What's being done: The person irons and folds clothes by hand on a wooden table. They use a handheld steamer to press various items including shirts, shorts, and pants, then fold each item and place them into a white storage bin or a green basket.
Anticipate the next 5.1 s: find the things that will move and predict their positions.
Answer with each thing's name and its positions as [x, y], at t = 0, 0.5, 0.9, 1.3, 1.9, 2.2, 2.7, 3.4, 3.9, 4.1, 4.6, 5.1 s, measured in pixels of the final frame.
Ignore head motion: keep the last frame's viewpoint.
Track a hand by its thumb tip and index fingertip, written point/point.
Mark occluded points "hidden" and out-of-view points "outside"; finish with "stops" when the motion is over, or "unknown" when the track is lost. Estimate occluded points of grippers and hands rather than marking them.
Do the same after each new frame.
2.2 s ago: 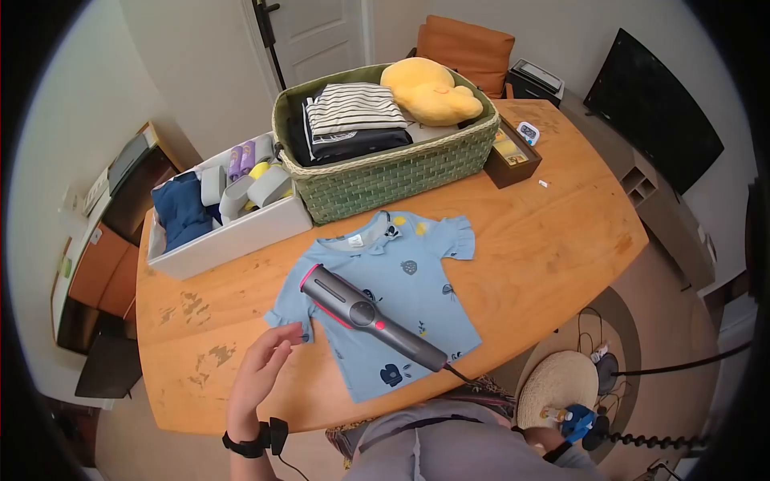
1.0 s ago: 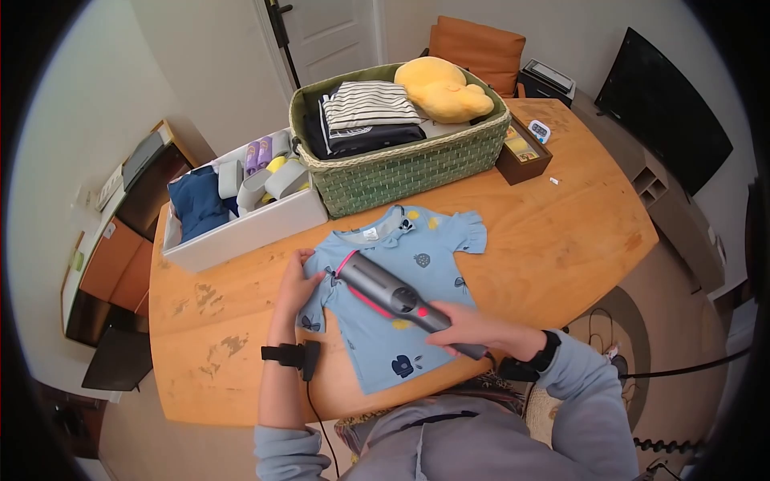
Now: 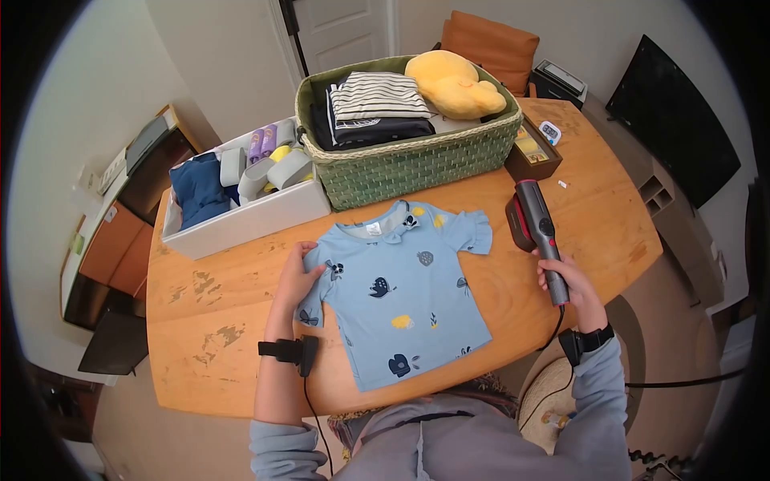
gray and pink handheld steamer: [541, 231] [521, 239] [414, 270] [438, 261] [476, 234] [488, 228] [502, 232] [414, 316] [415, 351] [430, 303] [421, 363] [434, 320]
light blue patterned child's shirt: [402, 297] [402, 297] [393, 302] [398, 294] [403, 288] [403, 288] [404, 287] [408, 277] [403, 294] [404, 318] [402, 303] [399, 279]
right hand: [542, 262]/[536, 251] [524, 277]/[519, 260] [432, 310]/[425, 288] [449, 300]/[447, 282] [479, 270]/[473, 257] [490, 259]/[486, 248] [505, 264]/[499, 253] [436, 351]/[425, 331] [447, 386]/[428, 365] [457, 343]/[443, 319] [459, 386]/[433, 363] [464, 358]/[446, 338]

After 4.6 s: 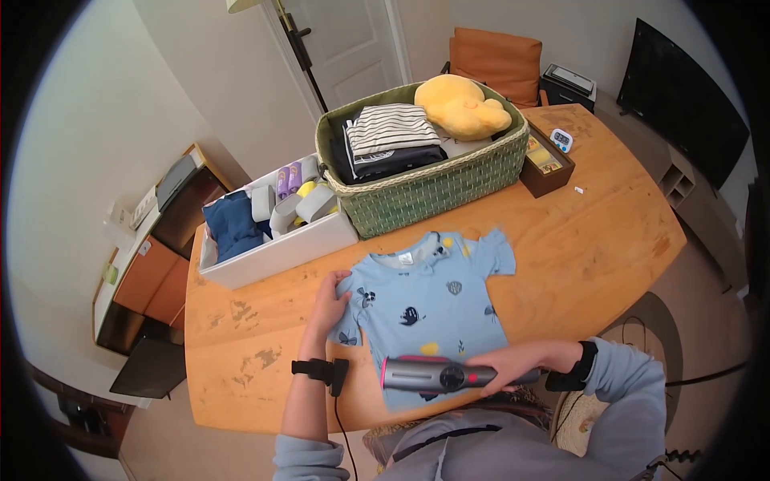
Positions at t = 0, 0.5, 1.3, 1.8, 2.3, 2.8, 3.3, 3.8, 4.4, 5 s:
gray and pink handheld steamer: [450, 376] [461, 335] [493, 355] [538, 311] [580, 264] [572, 251] [582, 263] stops
light blue patterned child's shirt: [431, 321] [426, 299] [430, 320] [431, 318] [432, 316] [431, 316] [426, 316] [433, 325] [426, 321] [410, 327]
right hand: [484, 396]/[460, 376] [487, 368]/[471, 350] [519, 381]/[503, 370] [553, 350]/[543, 330] [588, 298]/[583, 285] [575, 272]/[582, 249] [492, 252]/[500, 237] [435, 282]/[436, 264] [441, 268]/[443, 258] [412, 294]/[408, 276]

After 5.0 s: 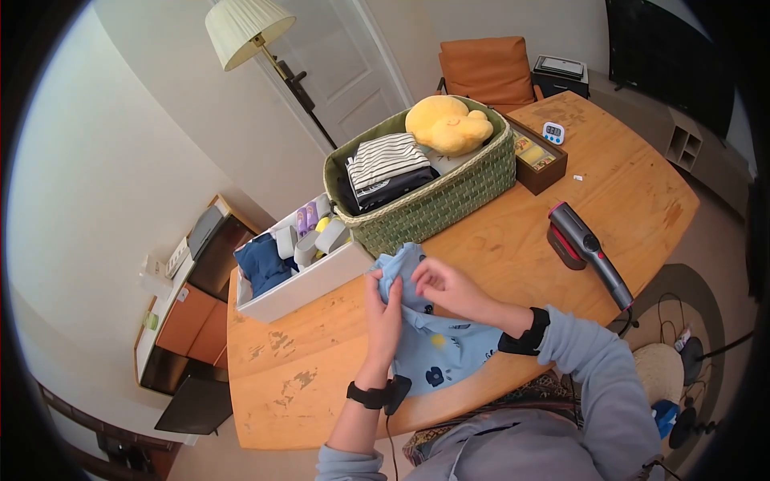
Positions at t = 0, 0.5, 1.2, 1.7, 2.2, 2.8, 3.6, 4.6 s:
light blue patterned child's shirt: [423, 333] [422, 299] [391, 330] [414, 339] [430, 326] [436, 310] stops
left hand: [398, 280]/[391, 271] [405, 293]/[349, 240] [323, 286]/[322, 288] [350, 360]/[335, 345] [434, 369]/[439, 342] [381, 280]/[388, 266] [387, 283]/[397, 270] [387, 284]/[397, 271]
right hand: [418, 302]/[414, 287] [422, 290]/[414, 265] [451, 374]/[432, 369] [475, 301]/[476, 278] [486, 291]/[475, 268] [434, 278]/[424, 274] [438, 265]/[426, 270] [439, 265]/[425, 269]

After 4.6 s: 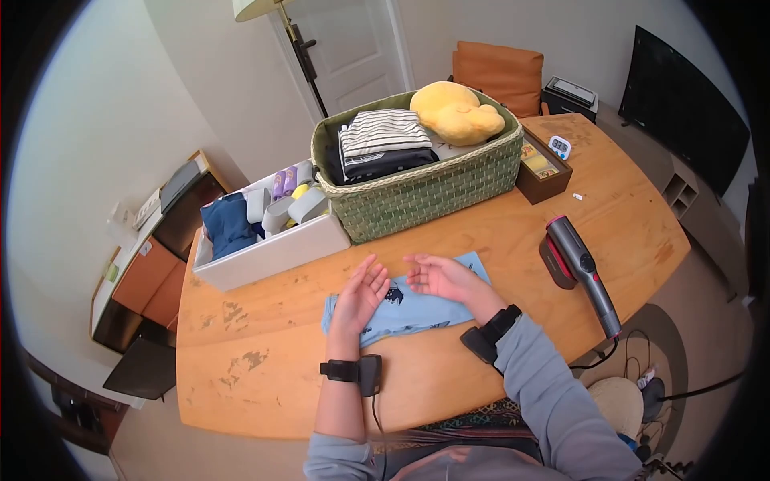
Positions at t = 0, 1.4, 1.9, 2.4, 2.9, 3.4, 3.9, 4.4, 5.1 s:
gray and pink handheld steamer: [581, 268] [581, 268] [581, 268] [581, 268] [581, 268] [581, 268] [577, 270] [525, 281] [413, 327]
light blue patterned child's shirt: [409, 307] [409, 307] [409, 307] [409, 307] [409, 307] [408, 307] [423, 313] [421, 318] [403, 334]
left hand: [360, 268]/[373, 256] [362, 266]/[375, 255] [362, 266]/[375, 255] [364, 267]/[376, 255] [328, 289]/[324, 280] [346, 303]/[345, 299] [361, 322]/[367, 301] [355, 320]/[369, 307] [367, 332]/[368, 315]
right hand: [421, 258]/[405, 259] [422, 255]/[406, 255] [420, 257]/[403, 259] [421, 257]/[406, 259] [421, 258]/[407, 259] [439, 286]/[432, 274] [578, 299]/[582, 292] [529, 320]/[530, 305] [417, 357]/[416, 350]

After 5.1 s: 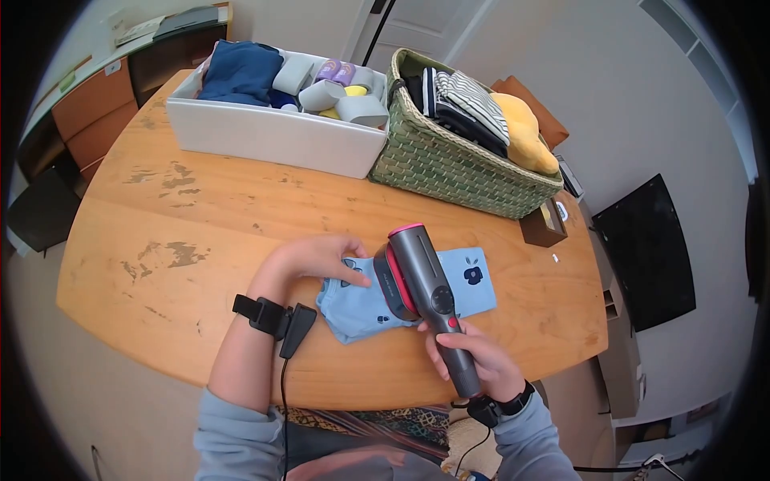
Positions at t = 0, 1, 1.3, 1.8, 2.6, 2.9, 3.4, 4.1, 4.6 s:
gray and pink handheld steamer: [432, 301] [498, 294] [511, 295] [538, 300] [457, 308] [493, 306] [505, 306] [524, 310] [459, 299]
light blue patterned child's shirt: [375, 301] [409, 293] [408, 292] [411, 291] [388, 296] [404, 296] [407, 294] [406, 294] [391, 297]
right hand: [437, 336]/[424, 327] [505, 316]/[490, 310] [515, 316]/[502, 309] [536, 319]/[527, 313] [462, 341]/[446, 333] [497, 331]/[483, 326] [508, 329]/[495, 323] [527, 330]/[514, 324] [466, 326]/[450, 321]

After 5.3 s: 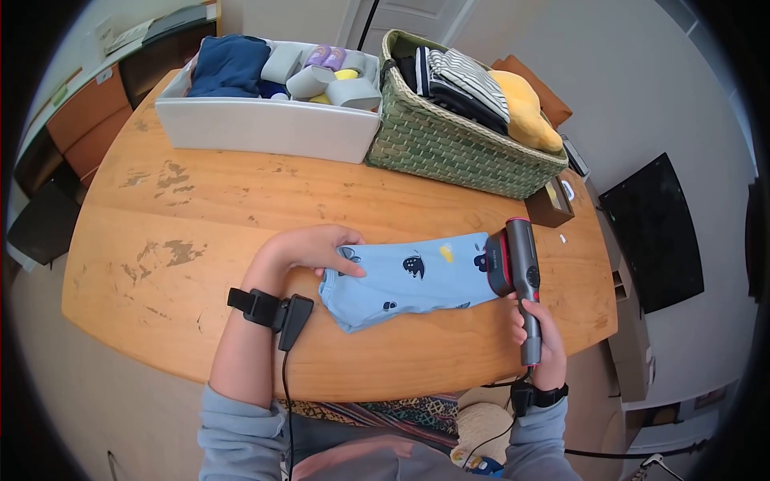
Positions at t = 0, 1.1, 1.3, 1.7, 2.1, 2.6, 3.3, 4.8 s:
gray and pink handheld steamer: [523, 283] [551, 265] stops
light blue patterned child's shirt: [409, 279] [397, 255] [399, 255] [374, 246] [418, 244] [424, 245] [421, 247] [383, 254]
left hand: [364, 278]/[362, 259] [322, 205]/[305, 195] [332, 219]/[317, 211] [342, 198]/[346, 186] [392, 213]/[395, 183] [391, 239]/[396, 205] [394, 230]/[378, 194] [360, 237]/[353, 203]
right hand: [527, 301]/[514, 297] [569, 283]/[576, 270] [536, 289]/[532, 267] [417, 238]/[388, 228] [427, 251]/[396, 242] [430, 258]/[396, 257] [435, 246]/[409, 223] [451, 248]/[402, 226]

